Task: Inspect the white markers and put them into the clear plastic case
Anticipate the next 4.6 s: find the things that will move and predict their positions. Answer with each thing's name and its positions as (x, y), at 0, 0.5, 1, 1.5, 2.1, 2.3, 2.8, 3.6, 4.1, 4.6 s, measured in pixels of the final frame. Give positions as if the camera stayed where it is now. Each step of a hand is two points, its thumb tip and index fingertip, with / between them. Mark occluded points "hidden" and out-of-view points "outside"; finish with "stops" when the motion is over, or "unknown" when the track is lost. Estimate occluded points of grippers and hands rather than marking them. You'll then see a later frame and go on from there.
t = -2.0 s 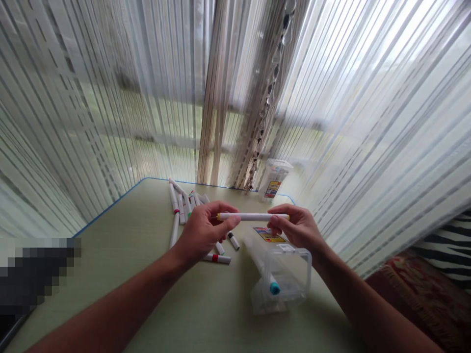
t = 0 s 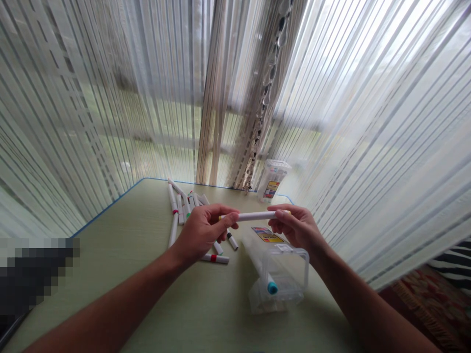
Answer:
left hand: (240, 217)/(240, 216) (231, 210)/(238, 209) (236, 212)/(239, 212) (239, 217)/(240, 217) (238, 216)/(240, 213) (242, 221)/(239, 218) (235, 210)/(237, 209) (228, 205)/(235, 208) (243, 219)/(238, 215) (240, 214)/(239, 210)

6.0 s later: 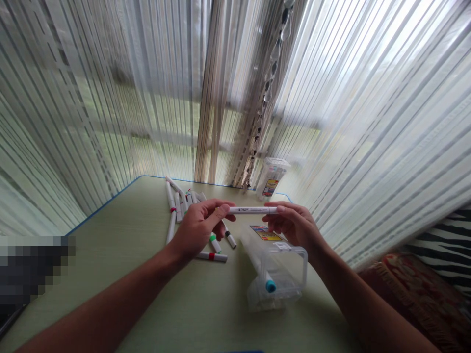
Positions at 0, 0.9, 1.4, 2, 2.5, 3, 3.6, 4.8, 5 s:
left hand: (232, 208)/(236, 207) (241, 216)/(238, 216) (240, 213)/(238, 212) stops
right hand: (277, 208)/(266, 205) (268, 217)/(265, 212) (271, 213)/(265, 207) stops

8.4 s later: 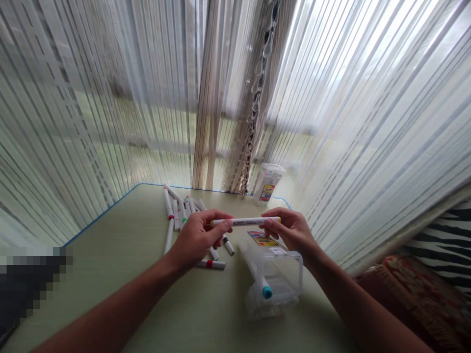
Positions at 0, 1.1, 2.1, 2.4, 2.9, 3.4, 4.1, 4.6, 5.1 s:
white marker with yellow ends: (246, 222) (247, 222) (252, 230) (257, 229) (255, 227) (245, 228) (245, 230) (252, 230) (250, 223)
left hand: (236, 224)/(235, 222) (239, 229)/(236, 223) (242, 240)/(238, 236) (241, 238)/(238, 235) (238, 233)/(236, 230) (239, 234)/(236, 230) (242, 239)/(239, 233) (239, 238)/(241, 235) (238, 229)/(237, 225)
right hand: (264, 222)/(261, 219) (266, 224)/(263, 218) (270, 230)/(269, 223) (274, 236)/(272, 226) (270, 236)/(268, 226) (262, 233)/(259, 225) (262, 233)/(259, 224) (264, 234)/(264, 225) (266, 224)/(265, 219)

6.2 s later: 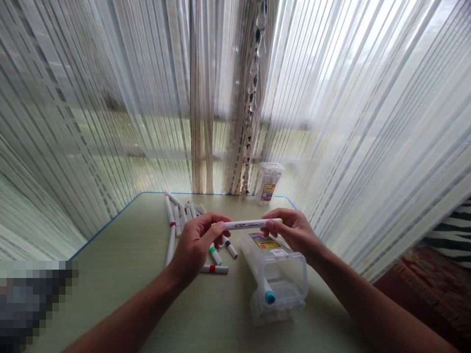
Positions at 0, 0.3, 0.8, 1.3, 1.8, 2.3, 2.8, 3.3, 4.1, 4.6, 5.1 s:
white marker with yellow ends: (247, 225) (247, 225) (248, 224) (251, 221) (250, 223) (297, 264) (375, 341) (292, 290) (267, 282) stops
left hand: (226, 222)/(232, 224) (227, 223)/(232, 225) (227, 223)/(232, 225) (227, 222)/(233, 223) (222, 218)/(229, 222) (216, 216)/(230, 222) (228, 229)/(236, 230) (229, 232)/(236, 232) (233, 234)/(239, 236) stops
right hand: (264, 224)/(260, 222) (265, 224)/(260, 222) (265, 224)/(262, 222) (270, 223)/(266, 215) (269, 230)/(267, 221) (358, 292)/(357, 290) outside (306, 325)/(299, 305) (278, 309)/(274, 294) (280, 331)/(262, 268) (282, 342)/(260, 271)

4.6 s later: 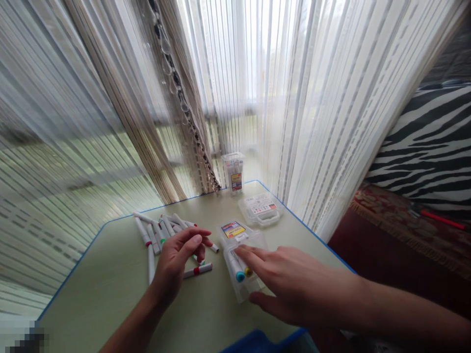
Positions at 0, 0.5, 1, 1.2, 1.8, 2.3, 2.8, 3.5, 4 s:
white marker with yellow ends: (242, 262) (243, 264) (252, 257) stops
left hand: (202, 237)/(210, 235) (202, 237)/(210, 235) (212, 241)/(218, 238) (213, 242)/(219, 236) (222, 250)/(225, 240) (223, 250)/(226, 240) (223, 249)/(226, 239) (206, 238)/(209, 238) (191, 235)/(195, 235)
right hand: (255, 299)/(235, 255) (256, 307)/(233, 258) (274, 313)/(244, 255) (284, 304)/(255, 256) (269, 294)/(254, 248) (255, 301)/(243, 247) (252, 304)/(239, 244) outside (230, 200)/(234, 211)

